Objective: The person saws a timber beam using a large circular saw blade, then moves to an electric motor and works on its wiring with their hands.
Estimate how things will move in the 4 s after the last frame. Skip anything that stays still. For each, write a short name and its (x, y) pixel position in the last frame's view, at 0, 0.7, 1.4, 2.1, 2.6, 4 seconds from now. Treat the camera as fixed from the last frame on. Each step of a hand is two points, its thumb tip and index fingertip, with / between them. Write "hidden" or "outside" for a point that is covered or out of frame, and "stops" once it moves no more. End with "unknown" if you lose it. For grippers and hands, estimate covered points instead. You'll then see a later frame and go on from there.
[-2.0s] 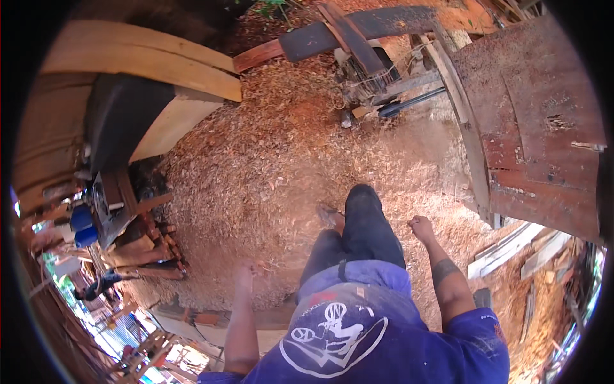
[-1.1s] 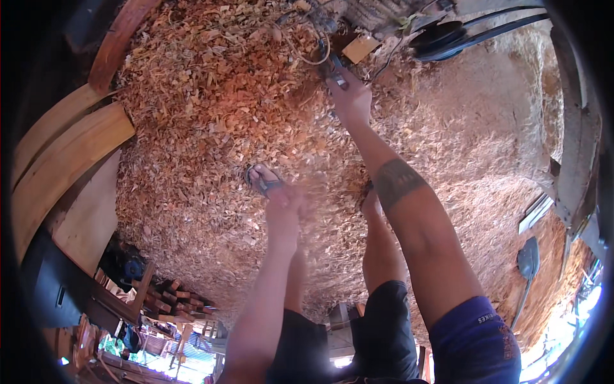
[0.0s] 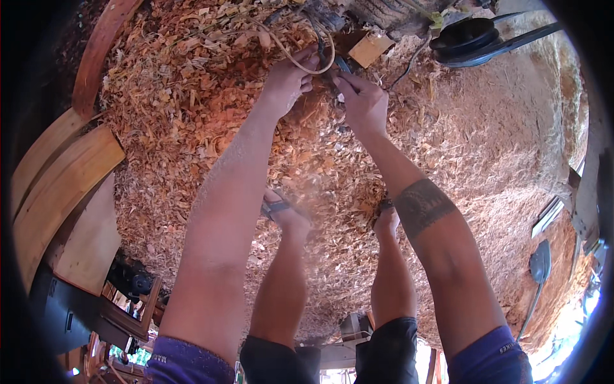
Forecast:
left hand: (316, 59)/(317, 52) (324, 60)/(321, 59) (320, 65)/(318, 63) (320, 66)/(318, 64) (335, 233)/(337, 219) (344, 68)/(330, 63)
right hand: (339, 82)/(343, 75) (340, 83)/(341, 75) (334, 85)/(336, 81) (330, 92)/(333, 92) (328, 94)/(330, 84) (371, 134)/(370, 131)

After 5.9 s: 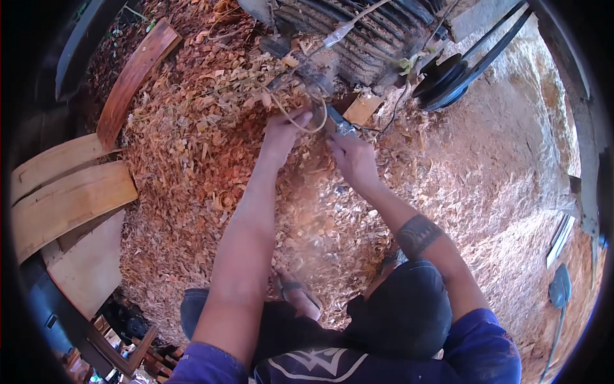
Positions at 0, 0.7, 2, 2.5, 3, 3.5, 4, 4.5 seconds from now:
left hand: (311, 113)/(309, 111) (314, 118)/(315, 113) (313, 119)/(316, 119) (317, 121)/(316, 119) (311, 120)/(314, 115) (283, 119)/(287, 115) (237, 321)/(241, 316) outside
right hand: (332, 145)/(332, 136) (325, 140)/(331, 143) (329, 139)/(331, 130) (328, 148)/(331, 143) (332, 142)/(331, 127) (348, 171)/(348, 165) (454, 367)/(451, 366) outside

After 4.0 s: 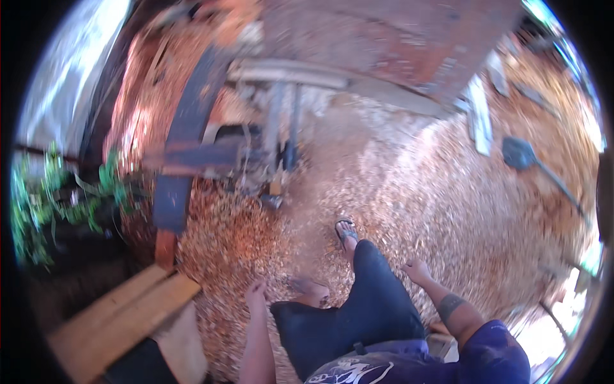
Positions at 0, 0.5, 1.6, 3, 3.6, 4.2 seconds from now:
left hand: (263, 281)/(264, 280) (355, 259)/(355, 259) (458, 20)/(457, 24) outside outside outside
right hand: (400, 264)/(404, 267) (475, 265)/(472, 269) (525, 127)/(524, 127) outside outside outside

